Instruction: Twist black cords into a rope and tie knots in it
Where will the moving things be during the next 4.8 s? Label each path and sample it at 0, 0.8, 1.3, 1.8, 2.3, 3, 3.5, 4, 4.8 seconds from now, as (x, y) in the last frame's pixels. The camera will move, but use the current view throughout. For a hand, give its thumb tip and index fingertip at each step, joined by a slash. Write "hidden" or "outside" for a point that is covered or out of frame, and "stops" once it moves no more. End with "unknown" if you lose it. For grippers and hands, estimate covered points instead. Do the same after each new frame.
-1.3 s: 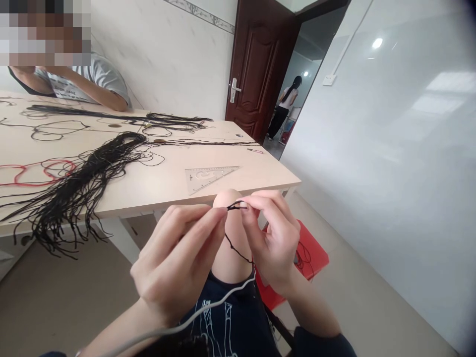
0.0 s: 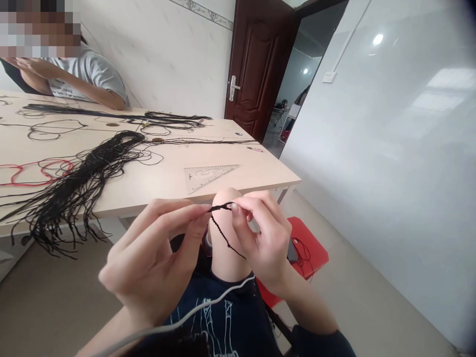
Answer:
twisted black cord with knots: (219, 229) (223, 238) (217, 230) (218, 219) (219, 231) (222, 234) (218, 235) (216, 236) (219, 229)
left hand: (205, 224)/(207, 208) (213, 223)/(225, 219) (206, 216)/(212, 214) (205, 220)/(217, 213) (214, 229)/(225, 214) (208, 224)/(215, 213) (205, 222)/(211, 220) (191, 233)/(215, 229) (209, 224)/(222, 223)
right hand: (236, 211)/(229, 211) (230, 213)/(224, 213) (224, 220)/(217, 217) (228, 226)/(216, 223) (230, 238)/(217, 237) (238, 214)/(228, 215) (236, 216)/(228, 215) (231, 215)/(224, 216) (229, 217)/(222, 217)

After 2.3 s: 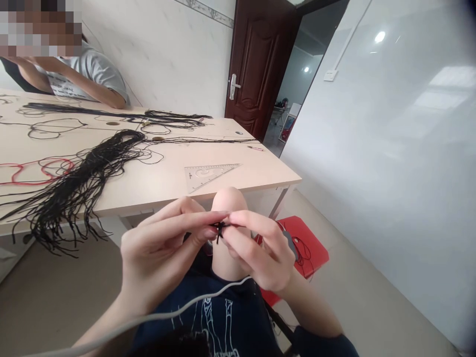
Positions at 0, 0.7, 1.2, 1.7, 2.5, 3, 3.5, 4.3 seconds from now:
twisted black cord with knots: (219, 230) (223, 233) (219, 234) (216, 235) (219, 228) (229, 234) (229, 239) (229, 238)
left hand: (215, 228)/(225, 213) (208, 223)/(215, 212) (205, 221)/(211, 219) (191, 232)/(215, 229) (209, 224)/(223, 223) (213, 222)/(228, 215) (218, 221)/(228, 211) (214, 222)/(227, 220)
right hand: (231, 237)/(217, 237) (238, 213)/(229, 214) (236, 215)/(229, 214) (231, 214)/(224, 215) (229, 216)/(222, 216) (230, 219)/(225, 224) (230, 212)/(227, 222) (228, 216)/(225, 225)

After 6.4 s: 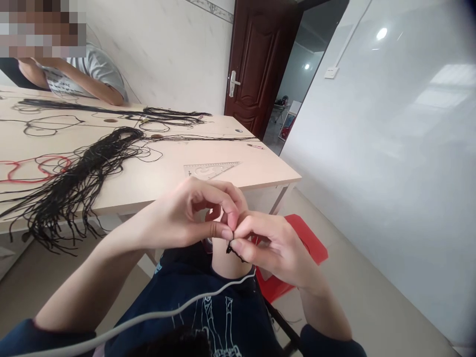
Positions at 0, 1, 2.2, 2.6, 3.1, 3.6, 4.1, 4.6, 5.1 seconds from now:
twisted black cord with knots: (231, 248) (241, 239) (258, 247) (245, 231) (250, 238) (251, 242) (257, 234) (255, 242) (253, 249)
left hand: (237, 233)/(238, 237) (239, 229)/(246, 227) (236, 239)/(257, 229) (250, 239)/(248, 225) (243, 229)/(250, 232) (232, 239)/(254, 223) (257, 238)/(254, 232) (257, 250)/(265, 242) (262, 239)/(270, 253)
right hand: (232, 247)/(237, 257) (239, 245)/(251, 254) (253, 232)/(258, 245) (244, 238)/(248, 249) (247, 237)/(249, 249) (247, 237)/(251, 251) (246, 254)/(255, 267) (249, 266)/(247, 277) (252, 268)/(250, 277)

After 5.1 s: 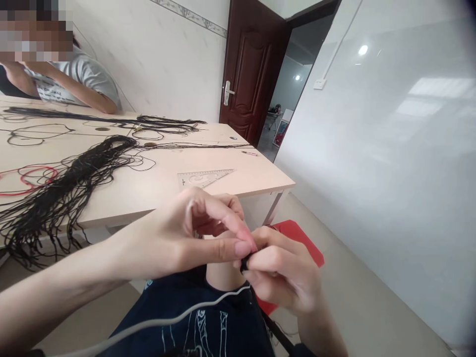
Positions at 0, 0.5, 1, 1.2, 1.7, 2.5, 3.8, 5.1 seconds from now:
twisted black cord with knots: (245, 263) (240, 253) (242, 230) (244, 246) (242, 240) (243, 240) (244, 245) (230, 219)
left hand: (253, 253)/(261, 267) (252, 242)/(251, 242) (247, 212)/(240, 224) (238, 205)/(237, 215) (226, 202)/(229, 207) (218, 187)/(221, 197) (230, 213)/(207, 223) (184, 184)/(174, 186)
right hand: (243, 283)/(242, 292) (240, 266)/(234, 273) (240, 233)/(238, 241) (241, 226)/(236, 231) (241, 210)/(233, 211) (238, 210)/(235, 218) (234, 220)/(236, 223) (237, 225)/(227, 222)

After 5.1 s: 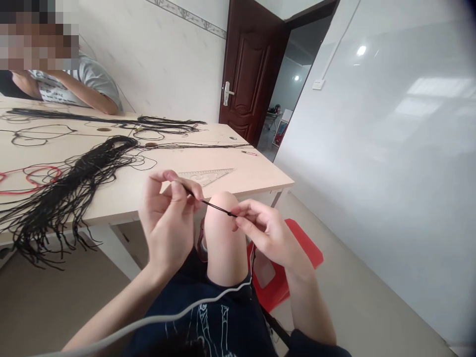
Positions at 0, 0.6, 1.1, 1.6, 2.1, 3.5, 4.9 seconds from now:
twisted black cord with knots: (231, 213) (240, 218) (242, 222) (202, 222) (211, 216) (188, 219) (189, 235)
left hand: (186, 180)/(177, 181) (220, 222)/(225, 225) (219, 223)/(220, 228) (153, 205)/(144, 211) (157, 221)/(158, 221) (131, 228)/(131, 228) (169, 256)/(197, 250)
right hand: (237, 219)/(228, 216) (233, 223)/(225, 228) (226, 246)/(225, 192) (241, 254)/(240, 260) (262, 216)/(259, 224) (240, 217)/(236, 218) (188, 252)/(179, 234)

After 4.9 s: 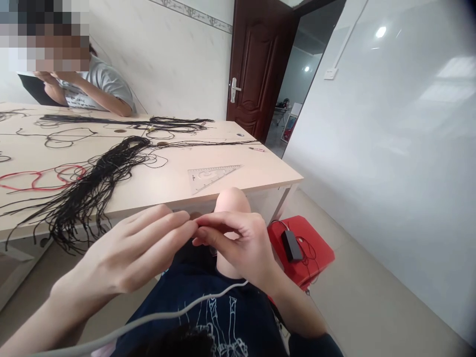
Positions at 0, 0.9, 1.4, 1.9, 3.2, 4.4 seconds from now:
twisted black cord with knots: (197, 226) (207, 228) (216, 246) (209, 231) (218, 239) (217, 234)
left hand: (179, 245)/(204, 240) (200, 232)/(210, 233) (196, 230)/(212, 233) (189, 217)/(209, 228) (201, 225)/(220, 238) (215, 215)/(217, 238)
right hand: (196, 242)/(188, 224) (209, 226)/(197, 230) (216, 224)/(203, 239) (213, 229)/(202, 242) (216, 227)/(208, 250) (214, 231)/(208, 240)

